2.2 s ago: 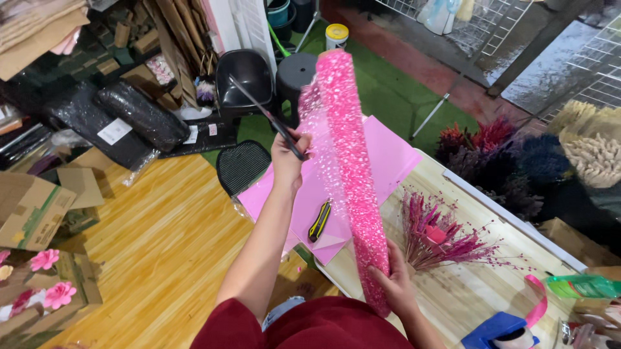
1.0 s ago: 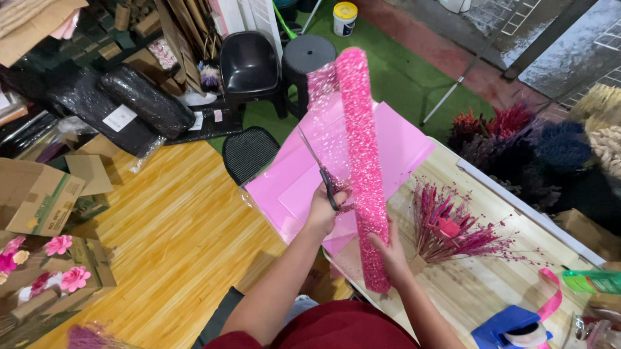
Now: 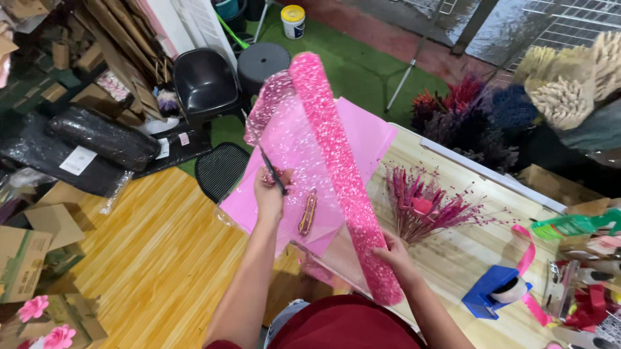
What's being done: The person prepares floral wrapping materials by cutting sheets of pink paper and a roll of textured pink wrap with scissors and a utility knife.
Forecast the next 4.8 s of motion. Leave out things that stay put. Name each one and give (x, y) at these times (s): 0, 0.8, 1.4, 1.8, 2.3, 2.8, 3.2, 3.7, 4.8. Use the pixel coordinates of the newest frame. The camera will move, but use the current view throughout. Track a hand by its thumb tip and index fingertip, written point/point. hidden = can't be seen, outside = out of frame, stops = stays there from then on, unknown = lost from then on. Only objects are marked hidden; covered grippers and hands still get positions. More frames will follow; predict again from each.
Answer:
black-handled scissors: (271, 169) (244, 150) (246, 150) (258, 196) (260, 208) (251, 195) (279, 244) (310, 283) (347, 286)
roll of pink speckled mesh: (344, 179) (355, 175) (364, 149) (343, 181) (342, 202) (354, 200) (341, 180) stops
left hand: (294, 175)/(280, 177) (279, 165)/(264, 164) (276, 166)/(268, 173) (284, 210)/(267, 210) (276, 219)/(270, 222) (265, 205)/(265, 209) (291, 252)/(286, 252) (334, 291)/(331, 293) (366, 304)/(361, 314)
right hand: (371, 257)/(370, 233) (359, 246)/(367, 223) (384, 226)/(379, 206) (341, 225)/(348, 217) (352, 234)/(346, 244) (364, 240)/(368, 229) (341, 212)/(347, 210) (347, 213)/(354, 215) (352, 219)/(355, 218)

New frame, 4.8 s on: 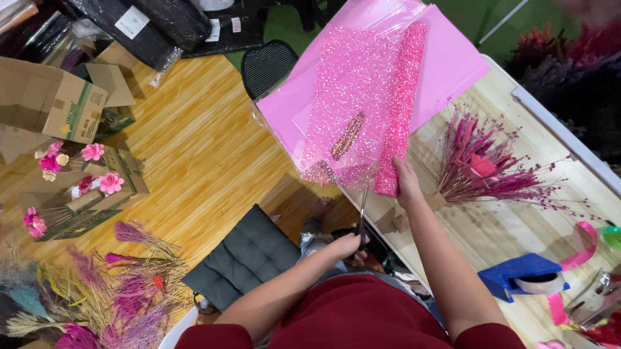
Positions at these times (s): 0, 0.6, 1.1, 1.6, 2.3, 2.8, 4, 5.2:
black-handled scissors: (362, 220) (300, 209) (282, 159) (335, 215) (346, 211) (357, 191) (368, 165) (373, 151)
roll of pink speckled mesh: (402, 109) (400, 110) (399, 113) (397, 100) (404, 97) (403, 99) (406, 101) (412, 93)
left hand: (375, 243)/(367, 249) (319, 219)/(325, 229) (297, 170)/(295, 171) (337, 239)/(327, 242) (354, 239)/(350, 246) (367, 218)/(365, 223) (379, 180)/(377, 195) (377, 168)/(365, 177)
right hand: (392, 156)/(395, 156) (394, 159)/(393, 160) (392, 161)/(392, 160) (386, 148)/(387, 148) (395, 142)/(397, 143) (392, 146)/(394, 146) (394, 151)/(393, 149) (392, 158)/(395, 150)

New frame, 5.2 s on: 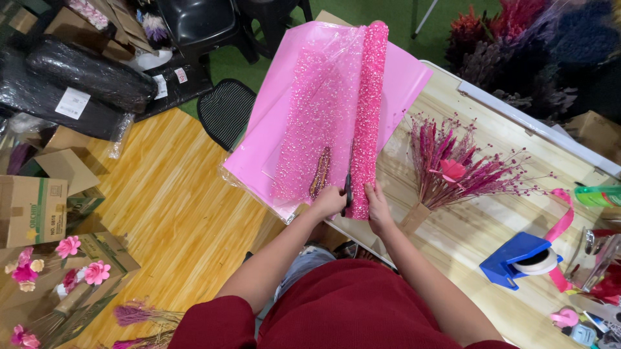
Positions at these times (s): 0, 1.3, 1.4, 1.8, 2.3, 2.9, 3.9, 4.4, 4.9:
black-handled scissors: (348, 183) (347, 148) (347, 143) (349, 132) (350, 134) (348, 126) (339, 127) (333, 15) (365, 19)
roll of pink speckled mesh: (368, 118) (362, 129) (364, 128) (363, 133) (366, 140) (363, 141) (367, 146) (375, 149) (380, 148)
left hand: (356, 199)/(348, 209) (355, 165)/(350, 176) (356, 162)/(349, 173) (357, 150)/(351, 160) (357, 149)/(352, 162) (358, 142)/(353, 151) (355, 139)/(340, 152) (349, 44)/(346, 19) (359, 46)/(358, 33)
right hand: (367, 184)/(368, 174) (363, 200)/(363, 187) (362, 202)/(363, 188) (361, 208)/(362, 192) (364, 210)/(365, 195) (362, 213)/(365, 196) (367, 216)/(372, 200) (378, 221)/(378, 209) (382, 225)/(383, 212)

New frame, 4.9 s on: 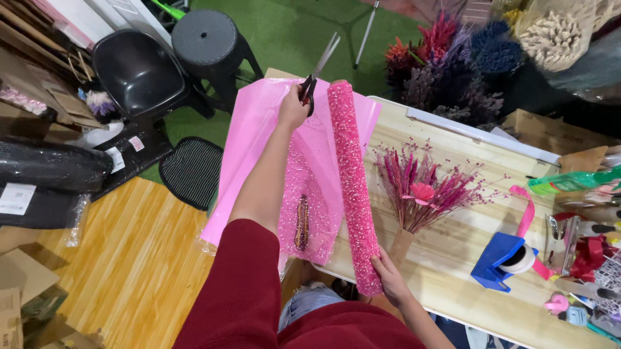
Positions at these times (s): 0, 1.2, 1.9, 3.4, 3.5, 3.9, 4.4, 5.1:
black-handled scissors: (312, 80) (326, 153) (328, 143) (324, 185) (328, 185) (312, 215) (254, 242) (240, 248)
roll of pink speckled mesh: (353, 186) (355, 184) (356, 186) outside outside outside hidden hidden
pink speckled mesh sheet: (309, 189) (309, 189) (309, 189) (309, 189) (309, 189) (309, 189) (309, 189) (304, 176)
left hand: (313, 103)/(310, 92) (338, 172)/(342, 179) (338, 163)/(341, 164) (341, 200)/(336, 189) (344, 203)/(339, 192) (327, 227)/(314, 205) (275, 252)/(272, 257) (255, 268)/(238, 267)
right hand: (374, 262)/(371, 247) (374, 256)/(370, 242) (375, 258)/(370, 244) outside outside outside unknown

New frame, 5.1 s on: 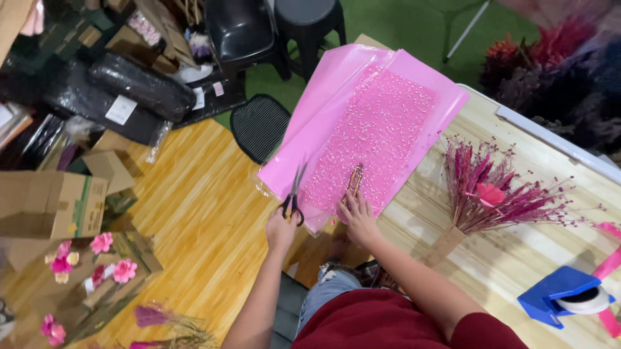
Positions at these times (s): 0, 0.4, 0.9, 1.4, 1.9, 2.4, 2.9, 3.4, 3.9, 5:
black-handled scissors: (293, 194) (306, 158) (308, 157) (308, 157) (308, 157) (308, 157) (308, 157) (304, 167) (291, 212) (331, 208)
pink speckled mesh sheet: (372, 143) (371, 145) (375, 165) (387, 160) (390, 161) (389, 161) (388, 159) (390, 161) (372, 157) (373, 160)
yellow and black utility knife: (353, 185) (353, 185) (353, 185) (353, 185) (353, 185) (352, 191) (323, 179) stops
left hand: (301, 215)/(286, 211) (297, 181)/(294, 166) (330, 215)/(321, 171) (362, 150)/(368, 129) (361, 148)/(375, 133) (366, 200)/(343, 178) (322, 194)/(313, 177) (302, 186)/(289, 183) (302, 228)/(305, 240) (336, 235)/(354, 235)
right hand: (351, 231)/(337, 204) (347, 223)/(343, 220) (364, 212)/(361, 212) (425, 148)/(414, 133) (427, 145)/(421, 138) (392, 173)/(387, 155) (366, 181)/(377, 160) (357, 192)/(355, 180) (343, 191)/(339, 170) (336, 204)/(347, 169)

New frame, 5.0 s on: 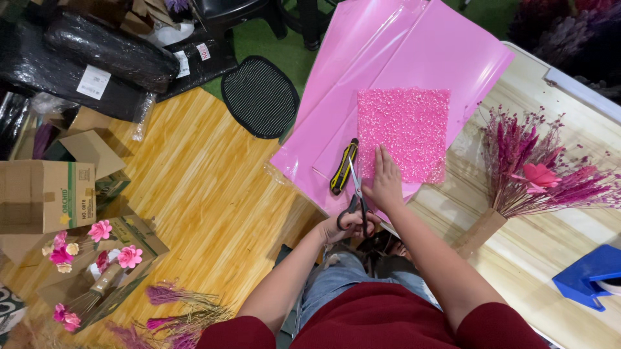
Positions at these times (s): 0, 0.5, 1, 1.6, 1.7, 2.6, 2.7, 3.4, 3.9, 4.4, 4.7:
black-handled scissors: (358, 194) (363, 189) (360, 184) (359, 181) (359, 178) (357, 160) (356, 153) (354, 118) (332, 121) (333, 136) (333, 136)
pink speckled mesh sheet: (403, 136) (404, 136) (402, 134) (402, 133) (402, 133) (402, 133) (401, 132) (400, 132) (400, 132) (406, 135) (419, 129)
left hand: (367, 225)/(385, 223) (373, 219)/(391, 218) (371, 211)/(387, 214) (371, 208)/(383, 218) (371, 204)/(384, 212) (372, 180)/(374, 187) (371, 176)/(374, 183) (369, 142)/(375, 148) (335, 146)/(324, 144) (353, 172)/(343, 154) (384, 154)/(405, 161)
right hand: (362, 189)/(375, 149) (370, 181)/(374, 145) (370, 180)/(373, 146) (373, 182)/(372, 146) (374, 182)/(372, 146) (357, 184)/(371, 151) (360, 180)/(371, 150) (373, 187)/(371, 153) (361, 192)/(360, 164) (426, 157)/(419, 151) (430, 170)/(417, 160)

